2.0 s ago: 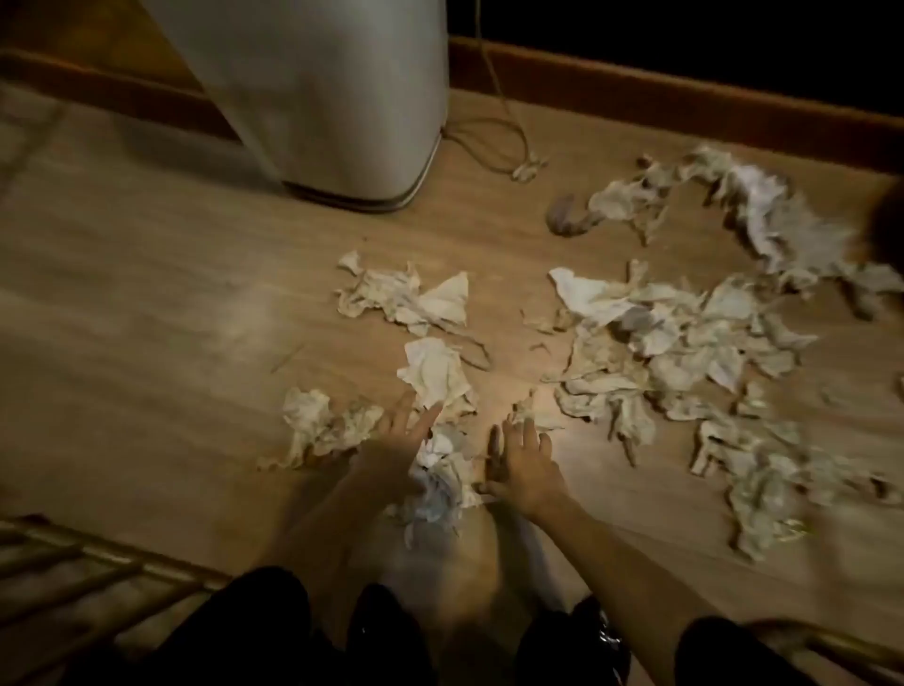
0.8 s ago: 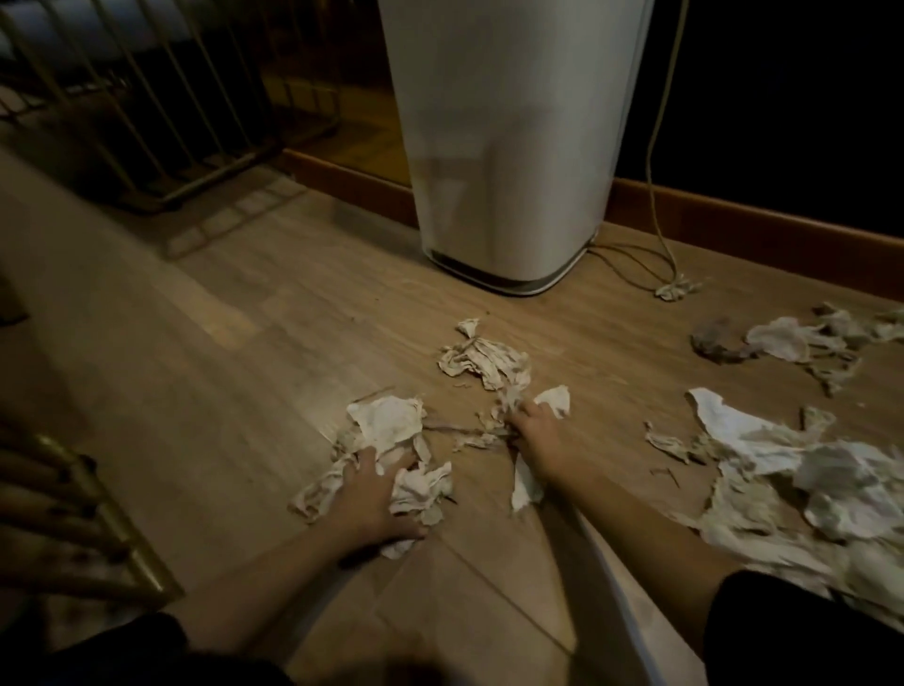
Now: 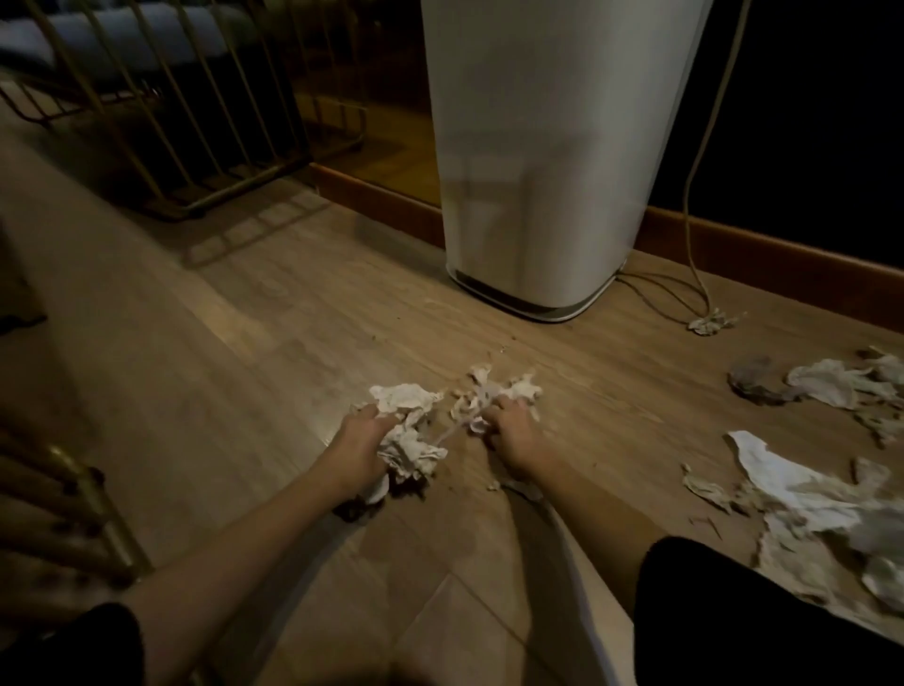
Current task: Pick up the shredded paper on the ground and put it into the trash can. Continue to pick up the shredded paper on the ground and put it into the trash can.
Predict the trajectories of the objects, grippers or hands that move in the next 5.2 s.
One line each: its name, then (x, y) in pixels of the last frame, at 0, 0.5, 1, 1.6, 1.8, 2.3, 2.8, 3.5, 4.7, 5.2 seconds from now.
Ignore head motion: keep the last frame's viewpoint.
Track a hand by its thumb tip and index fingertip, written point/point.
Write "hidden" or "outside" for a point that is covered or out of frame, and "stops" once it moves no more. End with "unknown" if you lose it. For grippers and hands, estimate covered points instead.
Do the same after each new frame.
small bunch of crumpled tissue: (431, 421) (469, 475) (739, 345) hidden hidden hidden hidden hidden hidden hidden
large bunch of shredded paper: (819, 523) (819, 523) (819, 523) (819, 523) (819, 523) (819, 523) (819, 523) (888, 573) (886, 456) (823, 347)
left hand: (379, 458)/(393, 429) (422, 487)/(438, 461) (666, 347)/(686, 329) outside unknown
right hand: (486, 435)/(480, 423) (504, 522)/(500, 509) (794, 391)/(782, 377) unknown

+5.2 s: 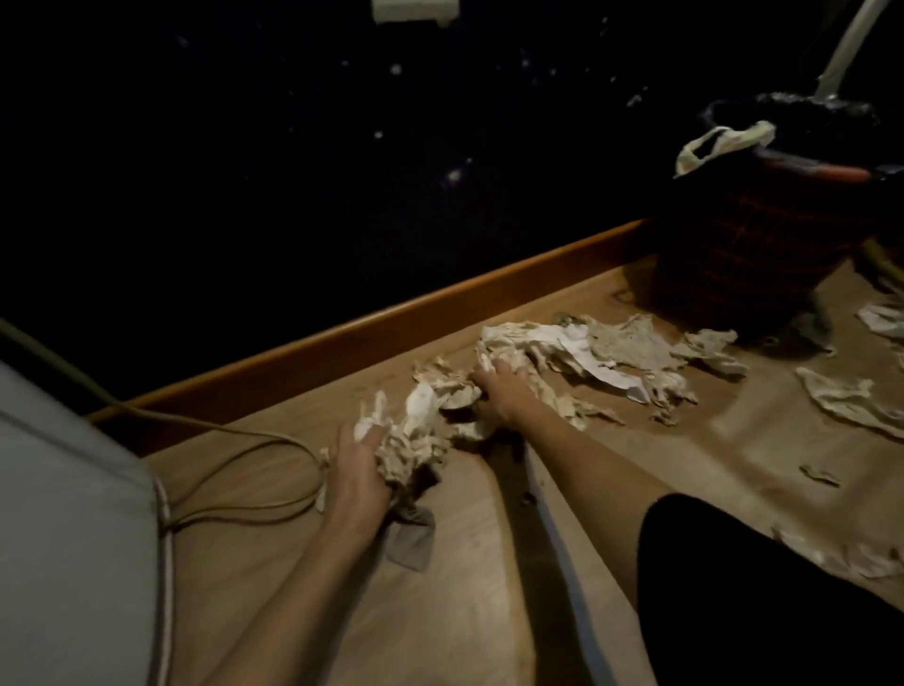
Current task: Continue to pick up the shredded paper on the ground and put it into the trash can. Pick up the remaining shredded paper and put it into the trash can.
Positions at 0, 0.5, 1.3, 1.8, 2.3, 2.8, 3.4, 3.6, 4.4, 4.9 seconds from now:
large bunch of shredded paper: (431, 417) (403, 466) (449, 526) (445, 553) (532, 352) (874, 33) hidden hidden hidden hidden
bunch of beige and white paper scraps: (614, 354) (614, 354) (614, 354) (614, 354) (614, 354) (614, 354) (614, 354) (614, 354) (580, 399) (554, 407)
left hand: (389, 451)/(392, 420) (361, 509)/(365, 465) (447, 566)/(438, 519) (431, 589)/(450, 534) (521, 368)/(525, 351) (860, 48)/outside (683, 220)/(685, 190) (642, 347)/(600, 294) (566, 411)/(570, 385) (549, 417)/(560, 401)
right hand: (480, 411)/(472, 379) (534, 423)/(516, 389) (521, 399)/(499, 378) (491, 390)/(494, 355) (578, 316)/(554, 304) (889, 55)/(871, 30) (828, 152)/(814, 142) (706, 297)/(687, 284) (649, 417)/(627, 380) (612, 403)/(603, 407)

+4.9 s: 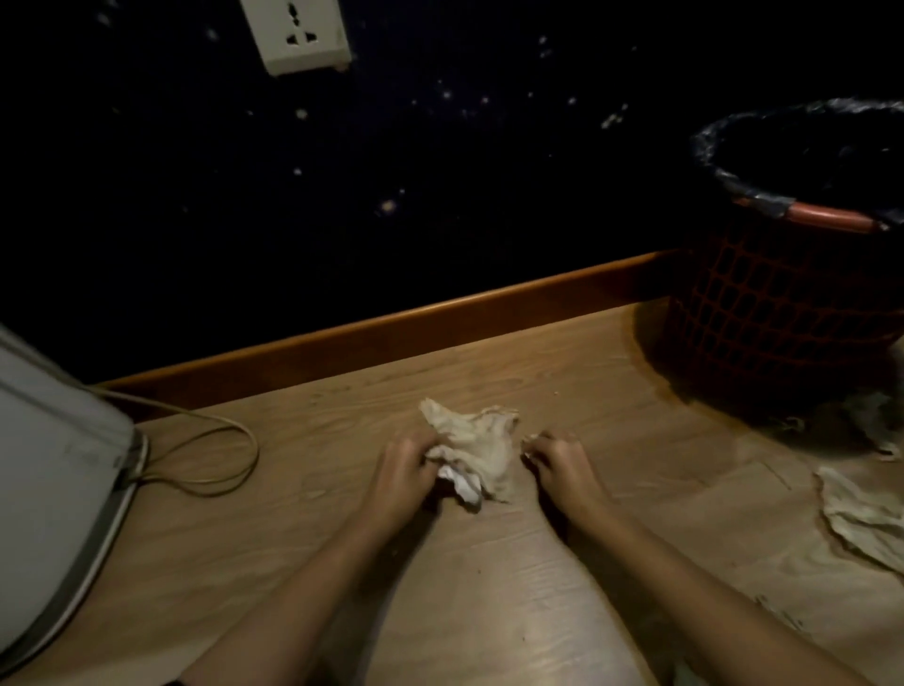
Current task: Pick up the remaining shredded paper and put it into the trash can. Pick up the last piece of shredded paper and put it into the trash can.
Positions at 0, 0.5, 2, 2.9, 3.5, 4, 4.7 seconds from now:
bunch of beige and white paper scraps: (470, 450) (369, 462) outside outside outside (757, 189) (757, 189)
left hand: (434, 460)/(454, 446) (336, 474)/(346, 451) outside outside outside outside outside
right hand: (533, 459)/(524, 461) (414, 515)/(408, 513) outside outside outside outside outside

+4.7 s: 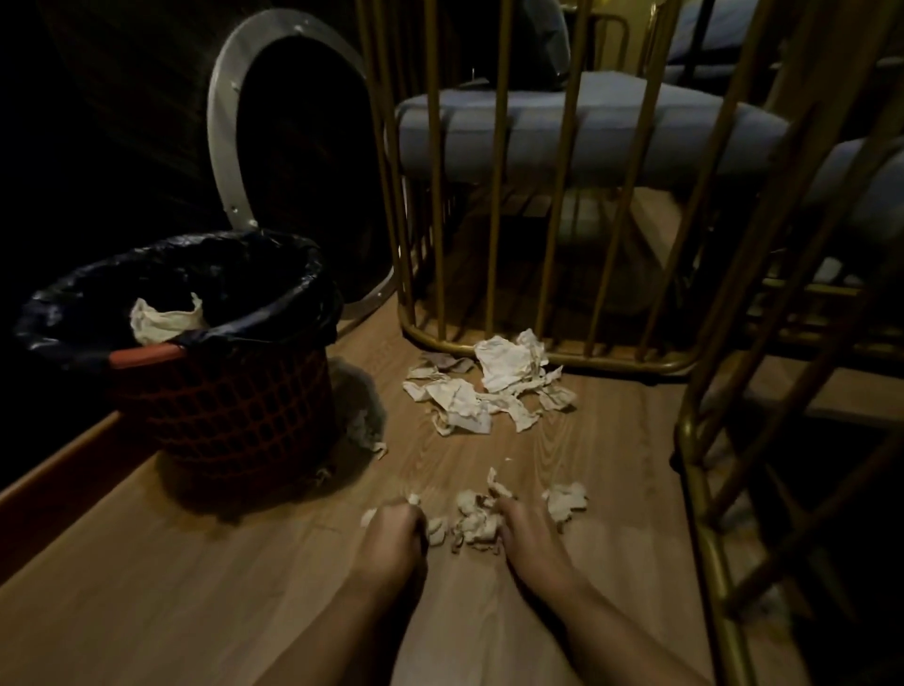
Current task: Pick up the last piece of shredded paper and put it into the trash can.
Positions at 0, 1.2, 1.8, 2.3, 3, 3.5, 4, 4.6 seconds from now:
bunch of white tissue scraps: (492, 385) (481, 415) (448, 504) (440, 513) (276, 534) (261, 458) (175, 252) hidden
left hand: (413, 537)/(421, 543) (458, 419)/(462, 410) (385, 452)/(371, 430) (379, 480)/(382, 476) (192, 630)/(207, 578) (199, 520)/(230, 484) (177, 288)/(145, 246) (296, 334)/(274, 293)
right hand: (511, 520)/(490, 506) (509, 428)/(492, 404) (457, 551)/(445, 516) (469, 551)/(444, 526) (323, 520)/(302, 498) (330, 467)/(296, 442) (192, 282)/(199, 250) (391, 356)/(384, 351)

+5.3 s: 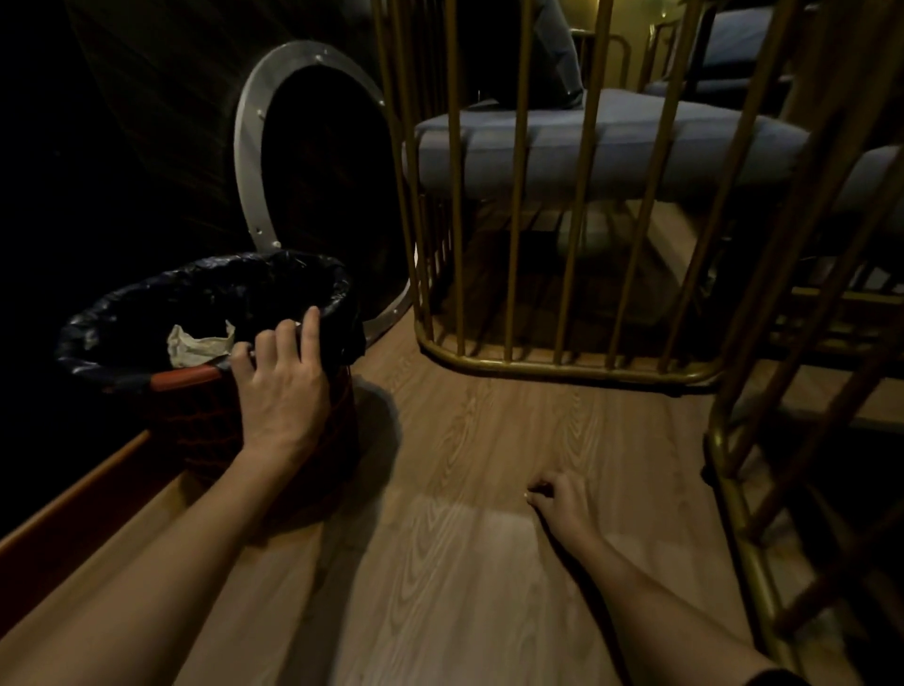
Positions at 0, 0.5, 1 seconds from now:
left hand: (306, 365)/(300, 313) (307, 370)/(299, 311) (237, 377)/(219, 344)
right hand: (525, 501)/(527, 494) (508, 464)/(503, 475) (270, 291)/(261, 296)

